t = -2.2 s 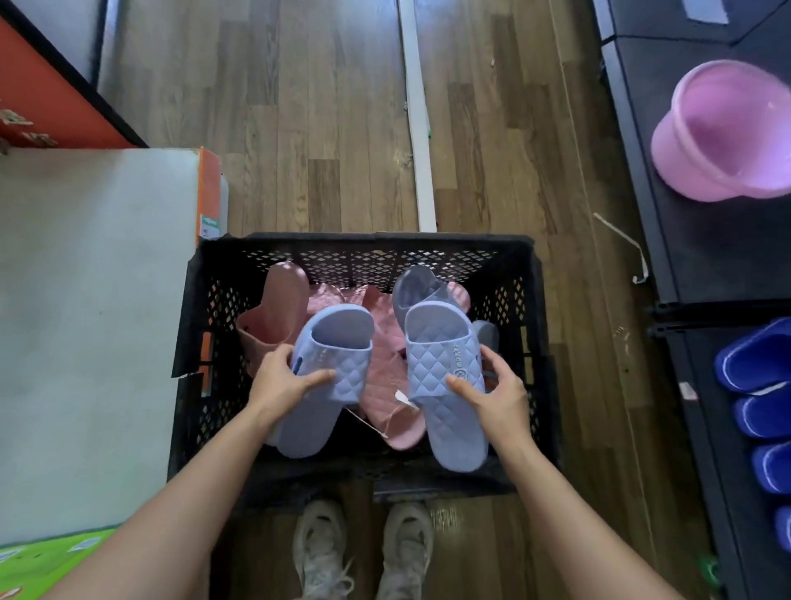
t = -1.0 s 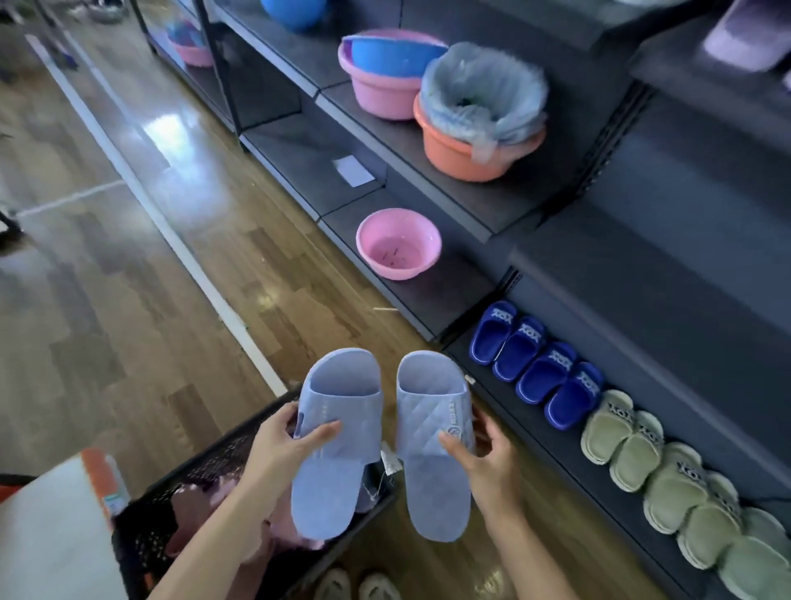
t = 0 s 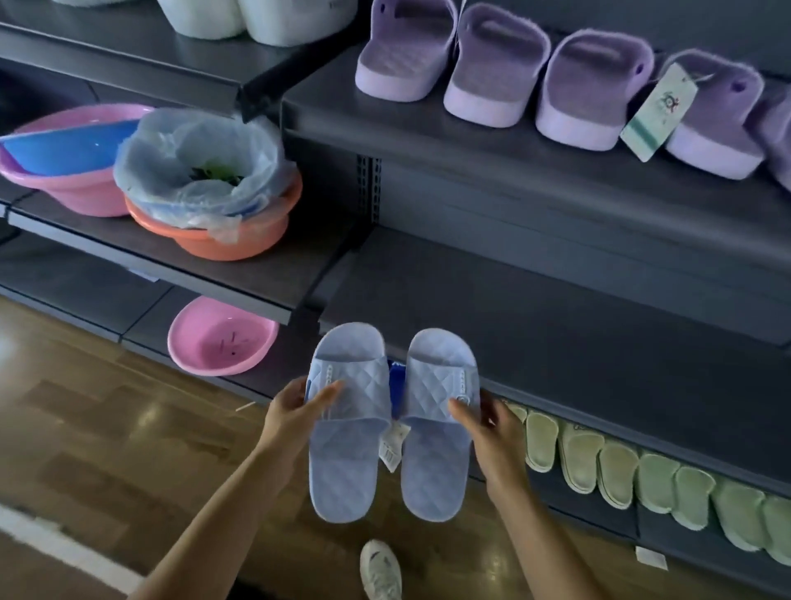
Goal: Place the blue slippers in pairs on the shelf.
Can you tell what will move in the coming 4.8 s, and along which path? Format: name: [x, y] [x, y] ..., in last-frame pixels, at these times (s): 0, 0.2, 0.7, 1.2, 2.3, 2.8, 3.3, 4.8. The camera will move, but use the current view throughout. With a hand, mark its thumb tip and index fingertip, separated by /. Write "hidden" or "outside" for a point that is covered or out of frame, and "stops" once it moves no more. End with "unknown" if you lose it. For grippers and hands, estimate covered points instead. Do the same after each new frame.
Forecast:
light blue quilted slipper: [347, 421] [371, 350] [365, 301] stops
light blue quilted slipper: [439, 423] [443, 359] [424, 314] stops
left hand: [341, 381]/[335, 385] [368, 313]/[364, 323] [359, 258]/[351, 266] [358, 294]/[347, 274] outside outside outside outside
right hand: [450, 405]/[455, 398] [450, 338]/[463, 337] [432, 282]/[438, 289] [431, 305]/[448, 287] outside/[111, 584] outside outside outside

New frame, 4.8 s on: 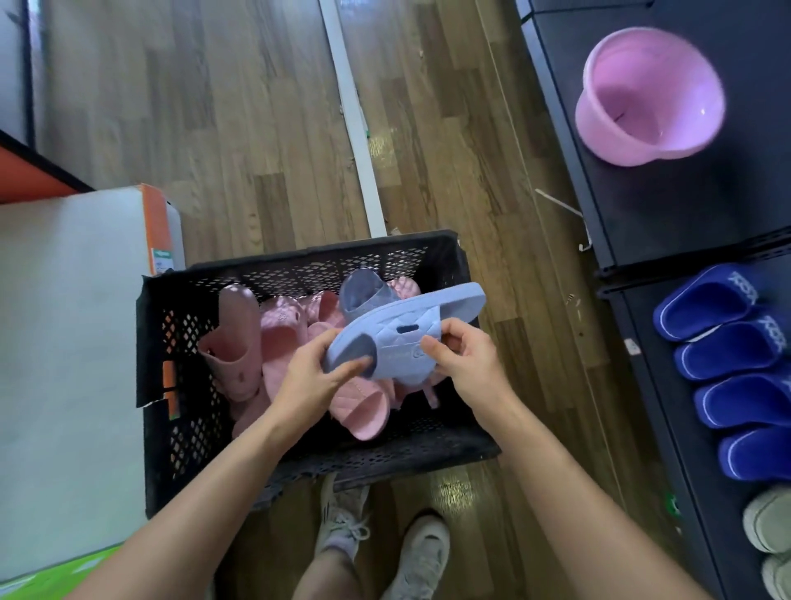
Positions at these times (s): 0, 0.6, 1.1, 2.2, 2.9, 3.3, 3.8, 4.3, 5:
light blue quilted slipper: [403, 334] [431, 368] [465, 334] [503, 393] hidden hidden hidden hidden outside
light blue quilted slipper: [366, 296] [366, 296] [387, 326] [343, 372] hidden hidden hidden outside outside
left hand: [376, 358]/[368, 336] [428, 348]/[427, 339] [365, 312]/[341, 309] [346, 390]/[321, 342] unknown
right hand: [418, 337]/[419, 342] [435, 395]/[436, 340] [464, 321]/[470, 307] [495, 382]/[523, 339] unknown

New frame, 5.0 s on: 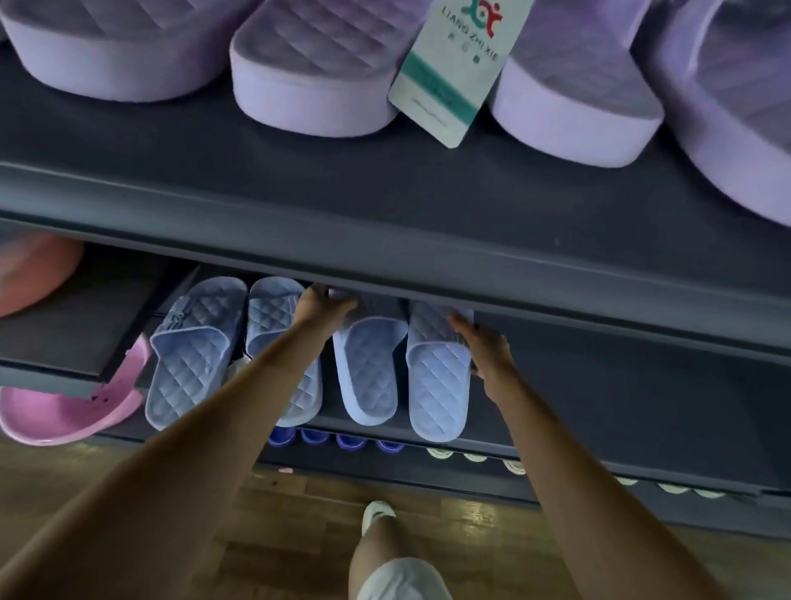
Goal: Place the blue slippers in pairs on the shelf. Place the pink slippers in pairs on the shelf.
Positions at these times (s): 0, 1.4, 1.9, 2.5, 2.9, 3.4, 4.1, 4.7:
light blue quilted slipper: [368, 356] [362, 337] [362, 337] [362, 337] [362, 337] hidden hidden hidden
right hand: [452, 318]/[450, 330] outside unknown

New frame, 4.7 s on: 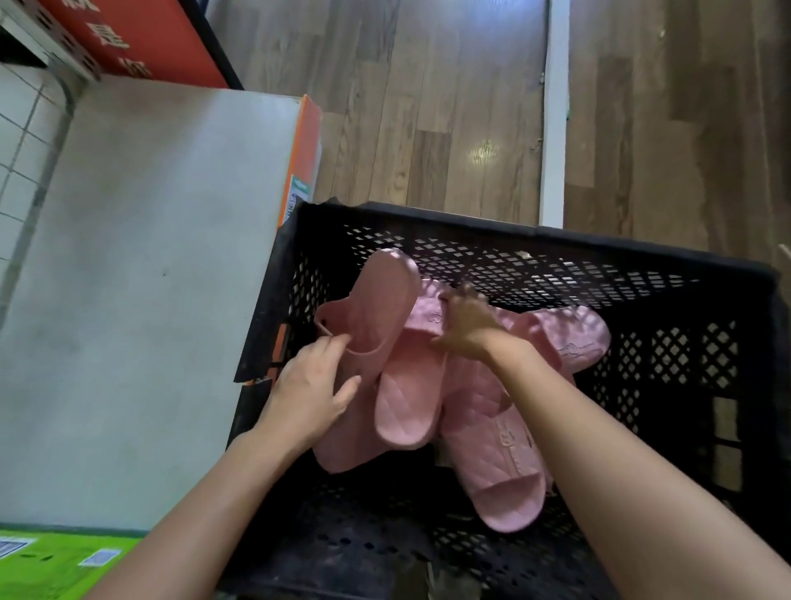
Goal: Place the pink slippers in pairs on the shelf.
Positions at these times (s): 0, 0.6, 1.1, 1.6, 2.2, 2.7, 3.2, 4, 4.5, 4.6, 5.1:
pink quilted slipper: [413, 371] [511, 428] [574, 490] [554, 467] [661, 459] [697, 479] [676, 460] hidden hidden hidden hidden
pink quilted slipper: [368, 315] [439, 359] [487, 390] [487, 390] [538, 384] [550, 400] [514, 412] hidden hidden hidden hidden
left hand: [362, 368]/[350, 332] [421, 423]/[407, 380] [526, 436]/[498, 419] [539, 426]/[518, 406] [509, 402]/[510, 367] [540, 416]/[549, 352] [472, 425]/[483, 371] unknown
right hand: [427, 341]/[441, 293] [506, 430]/[556, 351] [602, 504]/[623, 385] [615, 479]/[645, 365] [685, 448]/[731, 393] [734, 485]/[756, 415] [687, 459]/[740, 404] unknown

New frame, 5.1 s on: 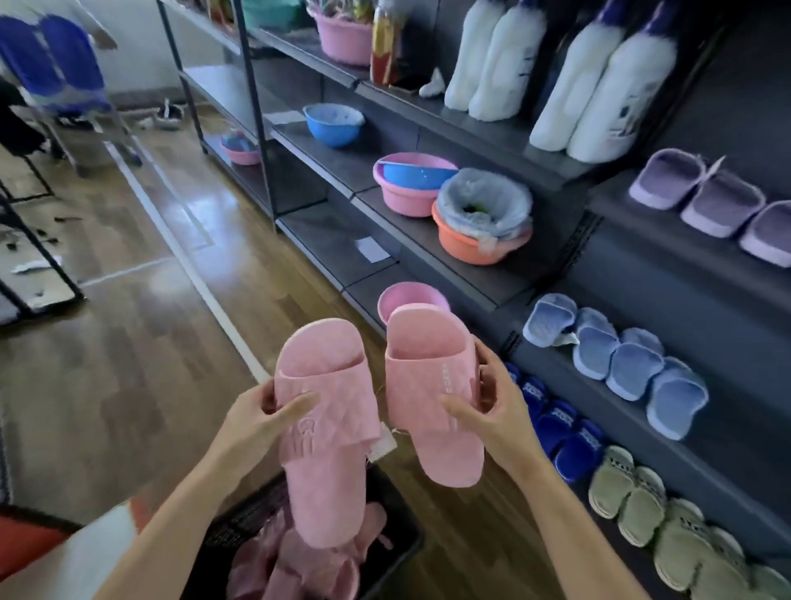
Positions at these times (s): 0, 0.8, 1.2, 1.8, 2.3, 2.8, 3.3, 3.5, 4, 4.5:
pink quilted slipper: [434, 392] outside outside outside outside outside stops
pink quilted slipper: [326, 428] [699, 504] outside [760, 481] [726, 456] [720, 440] stops
left hand: [317, 399]/[318, 386] [756, 461]/[689, 433] outside outside/[775, 430] [759, 418]/[741, 424] [755, 409]/[742, 405] [780, 419]/[771, 398] [782, 425]/[777, 401] outside [777, 574]/[748, 516]
right hand: [442, 403]/[463, 337] outside outside outside outside outside outside outside outside outside

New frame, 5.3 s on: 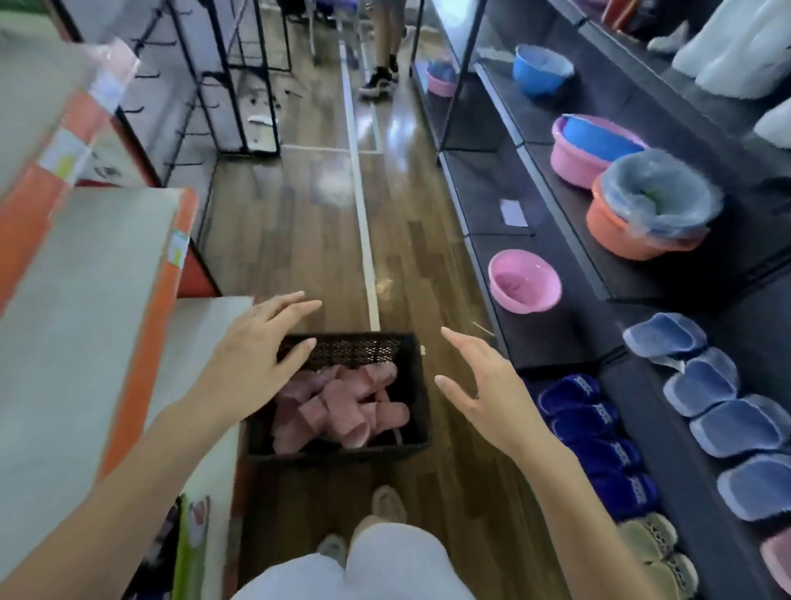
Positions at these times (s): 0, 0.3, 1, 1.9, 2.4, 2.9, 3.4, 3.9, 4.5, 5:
pink quilted slipper: [345, 413] [345, 413] [345, 413] [340, 410] [340, 405] [345, 391] [328, 373] [305, 377] [303, 384] [301, 391]
pink quilted slipper: [386, 416] [386, 416] [386, 416] [386, 416] [386, 416] [386, 416] [386, 416] [370, 417] [368, 425] [359, 399]
left hand: [316, 337]/[320, 308] [275, 326]/[269, 306] [291, 347]/[286, 331] [314, 387]/[313, 380] [308, 393]/[310, 384] [329, 387]/[329, 380] [310, 372]/[311, 374] [286, 380]/[290, 383] [287, 390]/[291, 395] [289, 402]/[291, 402]
right hand: [434, 374]/[438, 323] [380, 332]/[374, 292] [361, 346]/[359, 326] [336, 421]/[357, 408] [341, 407]/[350, 404] [352, 396]/[350, 378] [371, 372]/[387, 359] [379, 393]/[386, 395] [366, 415]/[365, 411] [346, 393]/[346, 392]

